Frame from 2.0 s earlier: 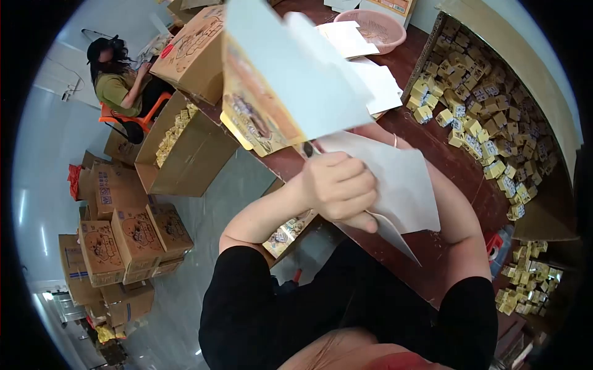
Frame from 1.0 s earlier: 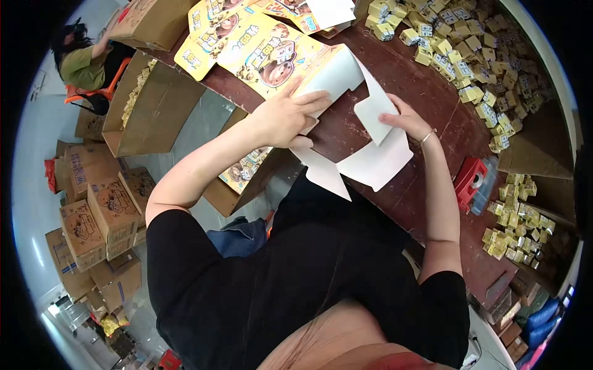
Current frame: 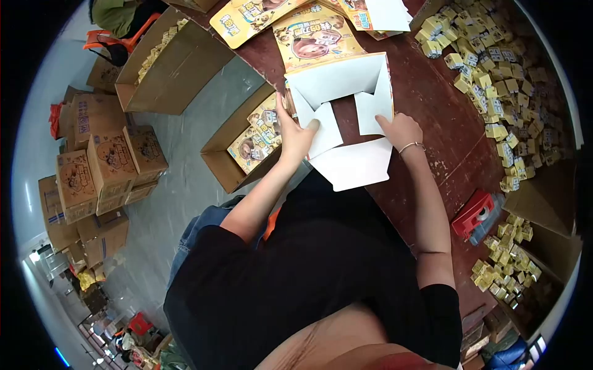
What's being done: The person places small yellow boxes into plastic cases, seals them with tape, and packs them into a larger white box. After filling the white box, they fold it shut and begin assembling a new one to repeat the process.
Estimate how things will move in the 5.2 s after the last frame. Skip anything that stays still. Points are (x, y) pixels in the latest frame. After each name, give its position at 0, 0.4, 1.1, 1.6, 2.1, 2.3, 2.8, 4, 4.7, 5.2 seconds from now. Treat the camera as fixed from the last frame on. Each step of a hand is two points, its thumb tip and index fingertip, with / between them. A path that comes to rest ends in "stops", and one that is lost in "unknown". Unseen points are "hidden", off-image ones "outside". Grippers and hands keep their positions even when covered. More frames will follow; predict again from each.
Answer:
white display box with yellow printed lid: (343, 116) (358, 118) (362, 124) (339, 87) (360, 62) stops
clear plastic case: hidden hidden hidden hidden (496, 216) (489, 218) (489, 227) (470, 177) (457, 210) (460, 219)
left hand: (314, 121)/(278, 93) (344, 129)/(304, 100) (332, 158)/(329, 140) (349, 189)/(357, 175) (372, 119)/(381, 97) (427, 156)/(447, 135) (490, 219)/(500, 211) (464, 190)/(475, 175) (467, 208)/(476, 209) (476, 212)/(481, 212)
right hand: (375, 117)/(393, 125) (386, 179)/(400, 158) (399, 165)/(395, 140) (354, 143)/(353, 128) (494, 212)/(501, 221) (486, 223)/(491, 232) (483, 243)/(488, 238) (470, 191)/(479, 175) (444, 208)/(456, 191) (449, 216)/(461, 197)

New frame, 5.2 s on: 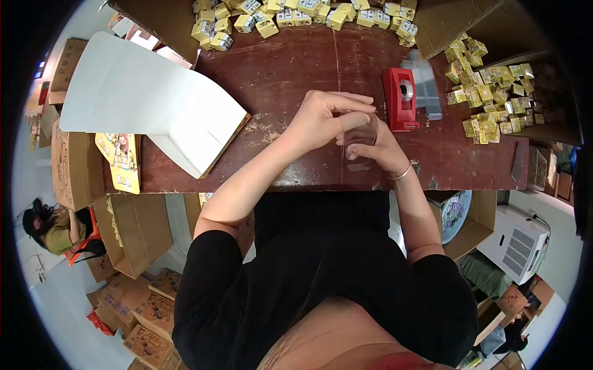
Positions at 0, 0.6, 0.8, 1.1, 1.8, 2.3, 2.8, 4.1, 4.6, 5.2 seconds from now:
clear plastic case: (360, 137) (369, 136) (374, 135) (394, 105) (300, 90) (284, 110) (311, 134) (295, 121) (288, 124) (302, 127)
small yellow box: hidden hidden hidden hidden (352, 102) (337, 117) (319, 113) (286, 137) (288, 141) (292, 142)
small yellow box: hidden hidden hidden hidden hidden hidden hidden (334, 30) (330, 96) (316, 104)
left hand: (361, 116)/(369, 109) (368, 127)/(376, 113) (376, 134)/(391, 115) (385, 118)/(380, 72) (302, 97)/(303, 87) (286, 122)/(285, 105) (308, 142)/(309, 118) (277, 119)/(298, 117) (276, 116)/(294, 114) (304, 139)/(302, 119)
right hand: (347, 148)/(346, 116) (360, 144)/(354, 112) (372, 145)/(372, 109) (412, 114)/(412, 94) (360, 112)/(360, 95) (345, 117)/(326, 96) (325, 115)/(311, 102) (335, 33)/(331, 17) (329, 109)/(327, 79) (319, 121)/(308, 93)

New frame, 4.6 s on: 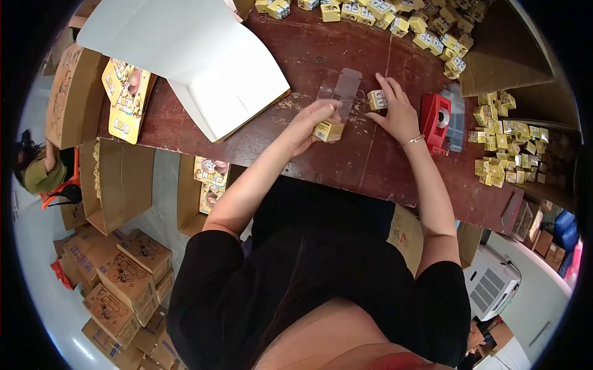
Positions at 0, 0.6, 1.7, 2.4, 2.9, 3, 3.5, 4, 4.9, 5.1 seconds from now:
clear plastic case: (334, 113) (346, 121) (365, 132) (362, 123) (354, 116) (354, 117) (359, 118) (358, 136) (405, 144) (410, 151)
small yellow box: (328, 130) (332, 132) (361, 136) (357, 126) (348, 121) (348, 121) (349, 126) hidden hidden hidden
small yellow box: (377, 100) (379, 105) (394, 118) (385, 99) (379, 98) (385, 95) (364, 120) (358, 136) (407, 146) (411, 153)
left hand: (327, 102)/(340, 105) (347, 133)/(347, 113) (373, 152)/(368, 126) (374, 136)/(361, 114) (366, 132)/(351, 109) (365, 132)/(349, 110) (366, 134)/(353, 109) (366, 142)/(369, 115) (409, 140)/(421, 130) (416, 147)/(425, 137)
right hand: (371, 112)/(380, 83) (375, 122)/(375, 92) (390, 129)/(391, 97) (391, 110)/(397, 84) (382, 109)/(393, 81) (385, 107)/(397, 81) (372, 131)/(367, 107) (367, 129)/(366, 134) (386, 147)/(416, 119) (390, 153)/(420, 126)

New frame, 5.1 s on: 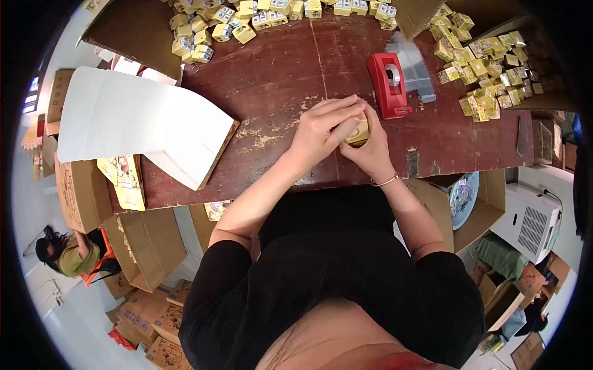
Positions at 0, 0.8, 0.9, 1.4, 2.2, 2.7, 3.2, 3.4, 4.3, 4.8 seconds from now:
clear plastic case: (356, 129) (369, 128) (369, 130) (374, 138) (386, 132) (371, 114) (376, 130) (389, 119) (384, 117) (349, 121)
small yellow box: hidden hidden hidden hidden (376, 129) (376, 123) (376, 117) (375, 115) hidden hidden
small yellow box: (358, 129) (367, 130) (367, 131) (374, 139) (391, 134) (394, 130) (397, 127) (398, 125) hidden hidden
left hand: (355, 122)/(360, 107) (365, 118)/(369, 107) (367, 118)/(372, 107) (373, 139)/(382, 118) (382, 146)/(390, 119) (376, 129)/(372, 102) (378, 149)/(375, 109) (372, 140)/(364, 97) (384, 137)/(387, 108) (346, 128)/(345, 104)
right hand: (339, 139)/(358, 98) (351, 140)/(368, 101) (350, 140)/(368, 102) (353, 148)/(372, 110) (409, 114)/(410, 112) (401, 132)/(396, 133) (378, 132)/(386, 116) (389, 132)/(390, 114) (405, 122)/(403, 123) (357, 128)/(352, 132)

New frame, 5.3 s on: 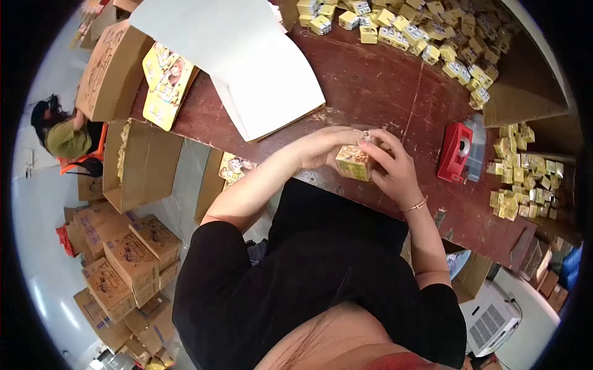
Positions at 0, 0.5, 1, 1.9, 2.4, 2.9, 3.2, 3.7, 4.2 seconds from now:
clear plastic case: (355, 161) (282, 52) (285, 50) stops
clear plastic case: hidden hidden (475, 147) (423, 141) (421, 135) (415, 162) (420, 159) (424, 163) (427, 170)
left hand: (358, 129)/(368, 129) (290, 58)/(267, 42) (292, 60)/(259, 37) (424, 129)/(421, 130) (420, 147)/(423, 126) (419, 158)/(433, 136) (422, 151)/(434, 141) (432, 150)/(440, 142) (429, 169)/(444, 162)
right hand: (372, 163)/(370, 139) (477, 145)/(489, 149) (481, 149)/(487, 154) (413, 155)/(443, 121) (426, 141)/(436, 123) (400, 164)/(414, 136) (401, 160)/(428, 138) (401, 163)/(429, 140) (407, 172)/(429, 144)

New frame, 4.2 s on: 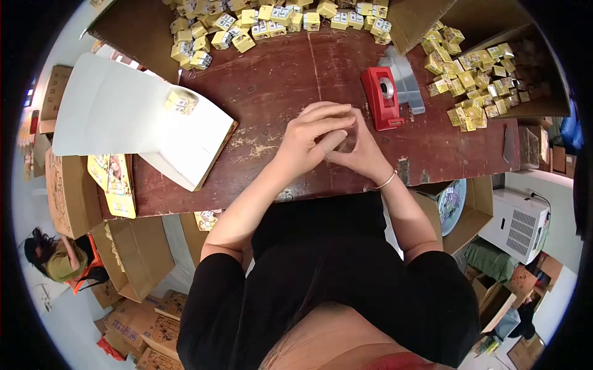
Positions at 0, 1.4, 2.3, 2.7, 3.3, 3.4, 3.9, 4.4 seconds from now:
clear plastic case: (343, 139) (270, 118) (288, 133) (282, 131) (288, 119) (286, 117) (259, 127) (288, 137)
small yellow box: hidden (334, 128) (307, 123) (281, 131) (281, 142) (277, 139) (265, 143) (282, 151)
small yellow box: hidden hidden hidden hidden (370, 29) (345, 45) (321, 103) (352, 66)
small yellow box: hidden hidden hidden hidden hidden hidden (342, 37) (307, 113)
left hand: (342, 137)/(353, 121) (267, 121)/(275, 103) (287, 137)/(277, 121) (298, 134)/(284, 121) (273, 132)/(284, 123) (271, 133)/(283, 122) (255, 133)/(267, 123) (295, 155)/(288, 133)
right hand: (324, 151)/(335, 111) (332, 117)/(343, 107) (313, 127)/(305, 109) (309, 133)/(299, 129) (365, 34)/(362, 18) (343, 52)/(333, 35) (321, 113)/(312, 93) (311, 117)/(288, 108)

